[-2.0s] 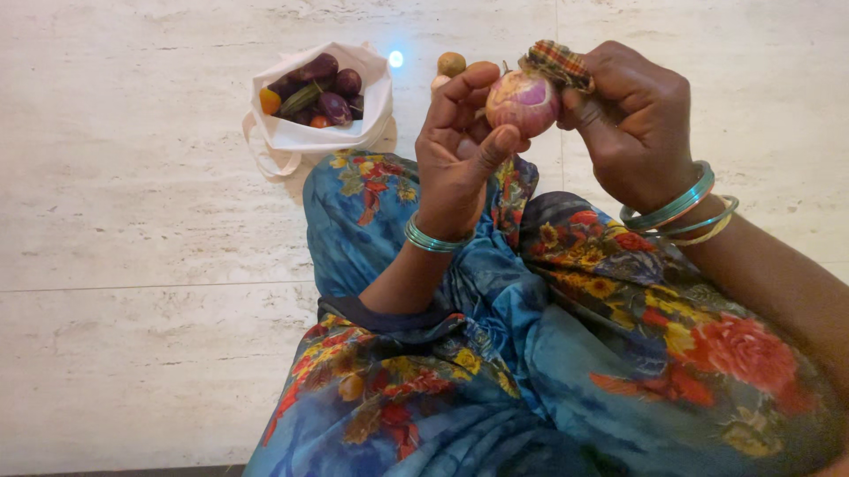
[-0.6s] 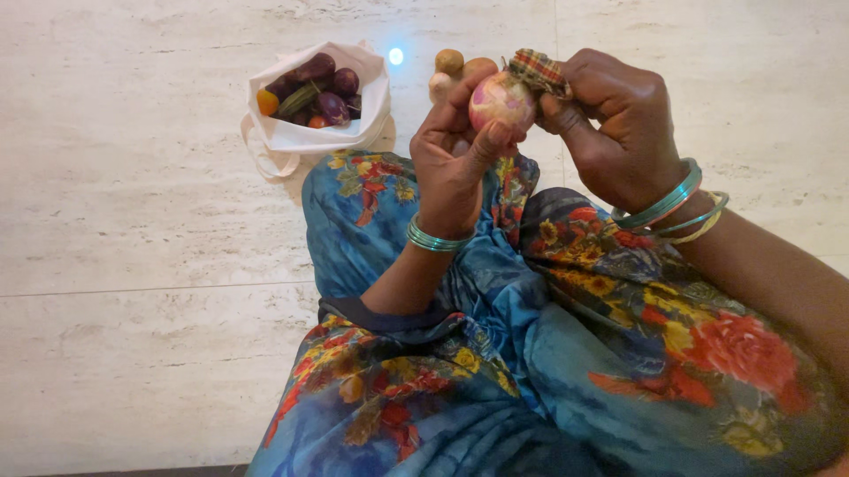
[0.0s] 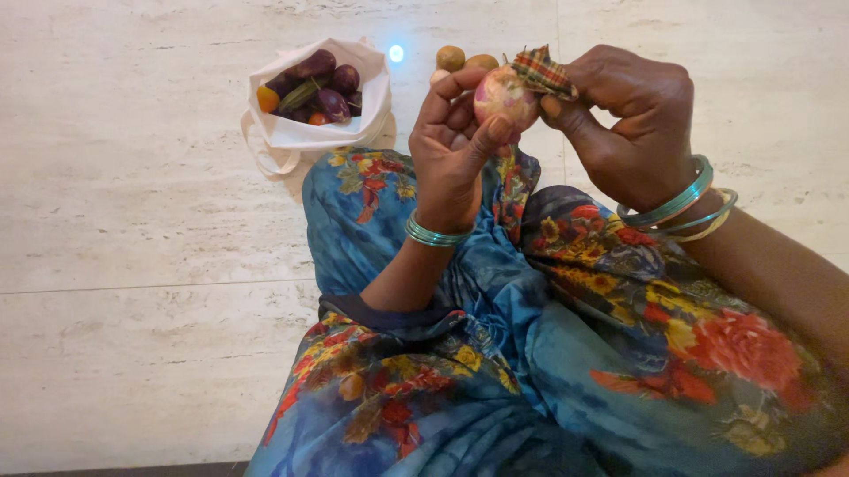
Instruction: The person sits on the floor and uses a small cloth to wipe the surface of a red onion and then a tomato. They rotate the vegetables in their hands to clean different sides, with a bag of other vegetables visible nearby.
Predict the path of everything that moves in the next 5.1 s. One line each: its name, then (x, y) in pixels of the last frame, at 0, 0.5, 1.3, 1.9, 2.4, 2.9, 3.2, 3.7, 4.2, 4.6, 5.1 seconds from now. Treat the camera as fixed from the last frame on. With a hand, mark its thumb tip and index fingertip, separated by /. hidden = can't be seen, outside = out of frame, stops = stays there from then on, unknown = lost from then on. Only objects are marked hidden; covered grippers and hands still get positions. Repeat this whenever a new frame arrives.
red onion: (507, 101) (497, 100) (512, 129) (523, 139) (505, 109) (527, 133) (517, 123) (517, 129) (518, 134) (528, 144) (513, 122)
small plaid cloth: (543, 73) (530, 81) (528, 95) (530, 105) (548, 88) (545, 80) (561, 77) (547, 118) (545, 122) (578, 72) (535, 90)
left hand: (503, 121)/(483, 78) (488, 112)/(479, 75) (546, 144)/(513, 80) (544, 160)/(521, 111) (512, 134)/(504, 74) (533, 161)/(524, 91) (534, 147)/(513, 82) (539, 143)/(516, 87) (534, 151)/(515, 98) (541, 168)/(531, 108) (523, 143)/(502, 82)
right hand: (545, 97)/(544, 89) (538, 110)/(536, 91) (539, 126)/(519, 107) (544, 117)/(531, 103) (543, 100)/(542, 95) (555, 91)/(552, 88) (569, 80)/(572, 73) (524, 131)/(514, 95) (523, 137)/(517, 124) (579, 69)/(572, 58) (527, 124)/(525, 86)

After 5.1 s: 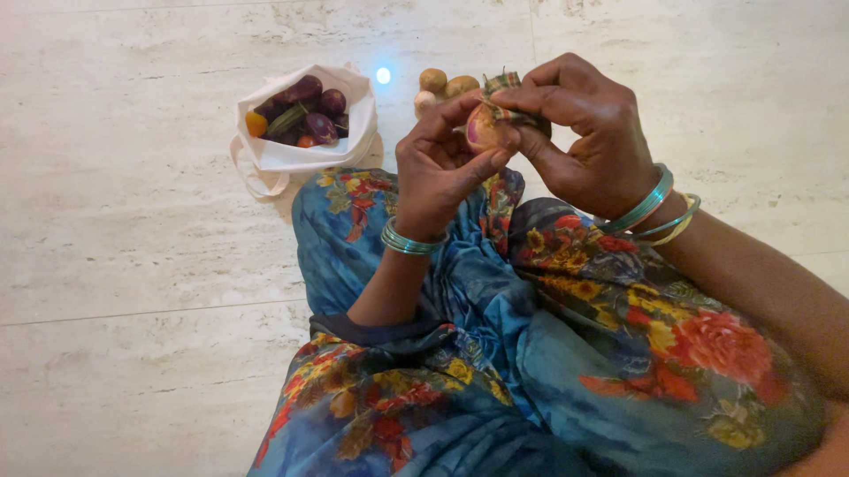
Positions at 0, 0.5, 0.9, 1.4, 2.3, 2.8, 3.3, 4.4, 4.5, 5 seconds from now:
red onion: (492, 131) (488, 117) (485, 114) (471, 117) (473, 116) (478, 118) stops
small plaid cloth: (511, 101) (510, 84) (512, 81) (492, 97) (501, 100) (508, 94) (508, 86) (508, 86) (505, 89) (501, 90)
left hand: (502, 151)/(481, 94) (478, 130)/(459, 88) (501, 139)/(462, 88) (488, 132)/(452, 88) (479, 129)/(462, 85) (483, 138)/(464, 91) (476, 134)/(466, 88) (491, 140)/(471, 97) (496, 141)/(466, 96) (499, 144)/(467, 91)
right hand: (505, 133)/(501, 97) (514, 108)/(506, 81) (521, 111)/(518, 82) (502, 126)/(496, 114) (510, 118)/(510, 110) (519, 110)/(517, 98) (517, 97)/(520, 95) (528, 96)/(517, 88) (527, 103)/(514, 100) (526, 106)/(514, 98)

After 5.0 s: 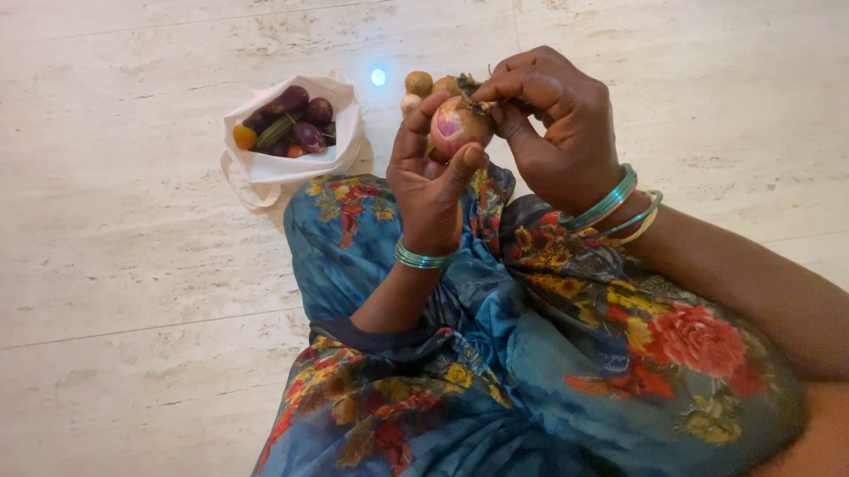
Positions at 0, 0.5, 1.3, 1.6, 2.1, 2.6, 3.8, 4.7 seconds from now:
right hand: (503, 109)/(489, 101) (499, 110)/(485, 103) (504, 100)/(487, 97) (484, 119)/(471, 111) (491, 117)/(475, 109) (492, 114)/(479, 99) (506, 99)/(481, 90) (503, 107)/(490, 101)

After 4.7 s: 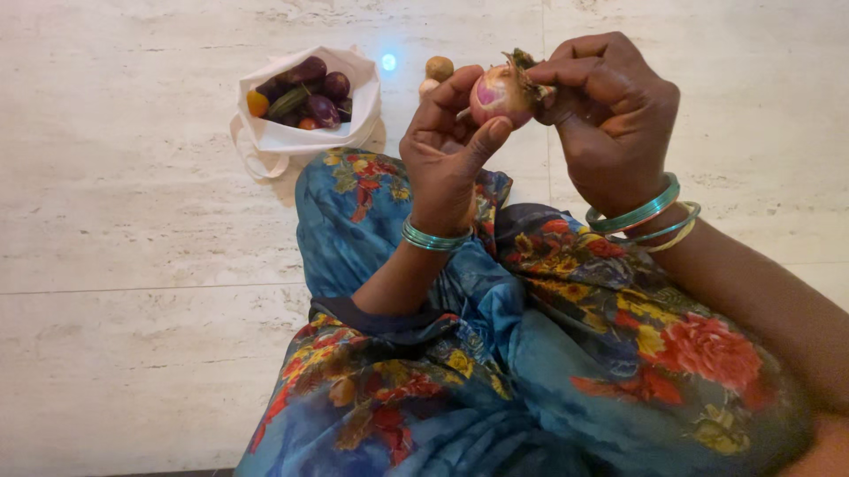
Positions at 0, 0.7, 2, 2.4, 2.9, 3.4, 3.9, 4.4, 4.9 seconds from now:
small plaid cloth: (532, 78) (517, 83) (519, 81) (525, 80) (516, 85) (514, 82) (523, 85) (530, 70) (534, 80)
left hand: (506, 121)/(481, 76) (505, 125)/(480, 69) (513, 130)/(480, 77) (504, 125)/(479, 73) (506, 127)/(478, 74) (504, 125)/(472, 71) (508, 126)/(479, 72) (491, 118)/(476, 75) (526, 140)/(497, 80)
right hand: (545, 91)/(534, 83) (536, 98)/(523, 88) (540, 84)/(523, 76) (541, 91)/(527, 81) (537, 94)/(521, 85) (530, 93)/(516, 90) (542, 100)/(522, 85) (549, 85)/(533, 76) (549, 84)/(531, 74)

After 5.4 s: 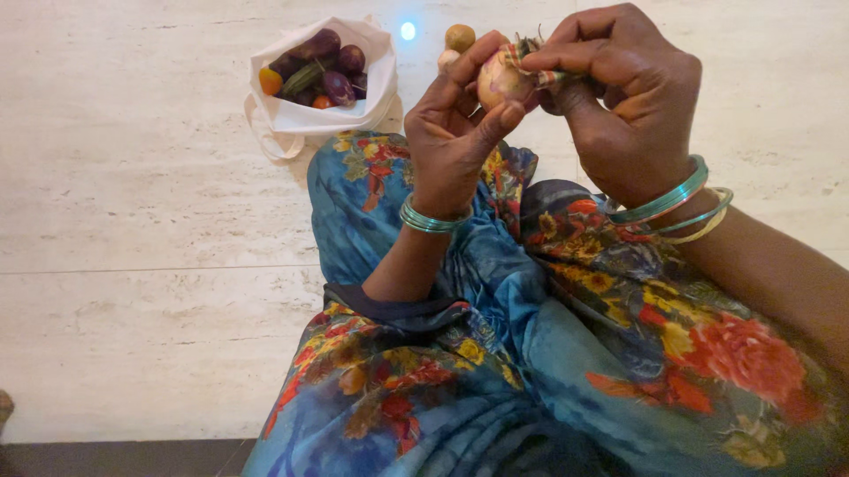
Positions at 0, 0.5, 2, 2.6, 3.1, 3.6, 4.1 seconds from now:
small plaid cloth: (536, 64) (547, 54) (538, 49) (553, 44) (536, 43) stops
left hand: (517, 110)/(495, 48) (521, 99)/(491, 43) (479, 94)/(491, 51) (492, 89)/(478, 45) (511, 102)/(493, 49) (477, 93)/(498, 54) (517, 116)/(495, 42)
right hand: (566, 68)/(535, 61) (544, 74)/(531, 30) (542, 64)/(543, 51) (546, 61)/(558, 38) (543, 67)/(549, 51) (544, 64)/(543, 46) (539, 70)/(540, 46)

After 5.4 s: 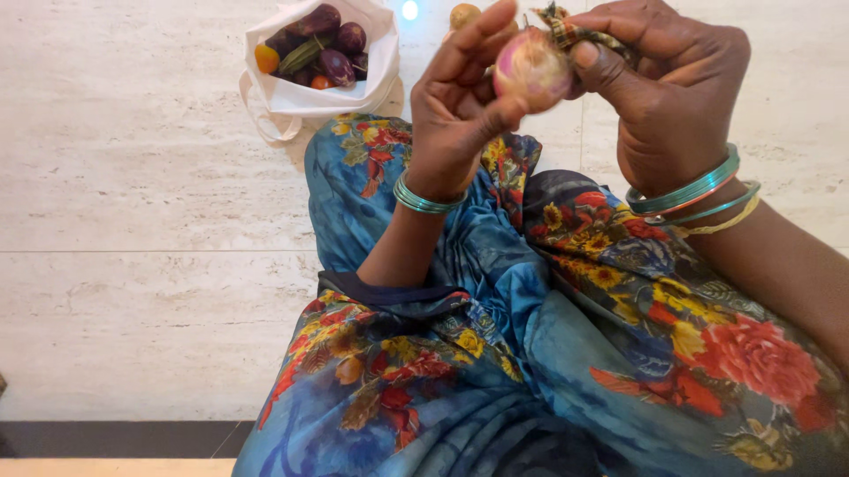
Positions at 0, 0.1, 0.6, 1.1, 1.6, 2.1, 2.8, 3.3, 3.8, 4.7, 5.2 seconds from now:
red onion: (533, 70) (524, 60) (526, 65) (522, 54) (533, 64) (534, 61) (517, 56) (532, 69) (523, 59) (537, 58) (541, 58)
small plaid cloth: (570, 32) (567, 36) (562, 35) (564, 34) (568, 29) (573, 33) (550, 30) (552, 28) (548, 31) (564, 27) (567, 22)
left hand: (521, 109)/(502, 25) (508, 93)/(498, 29) (545, 105)/(506, 21) (509, 79)/(500, 22) (502, 79)/(518, 33) (548, 88)/(514, 20) (500, 75)/(506, 33) (518, 86)/(520, 37) (525, 81)/(510, 39) (539, 86)/(516, 28) (533, 86)/(516, 38)
right hand: (576, 52)/(576, 30) (574, 53)/(572, 31) (566, 56)/(569, 31) (566, 51)/(567, 24) (571, 46)/(577, 21) (573, 46)/(573, 19) (557, 50)/(556, 17) (571, 43)/(560, 13) (565, 51)/(561, 16) (581, 40)/(562, 9) (587, 46)/(568, 15)

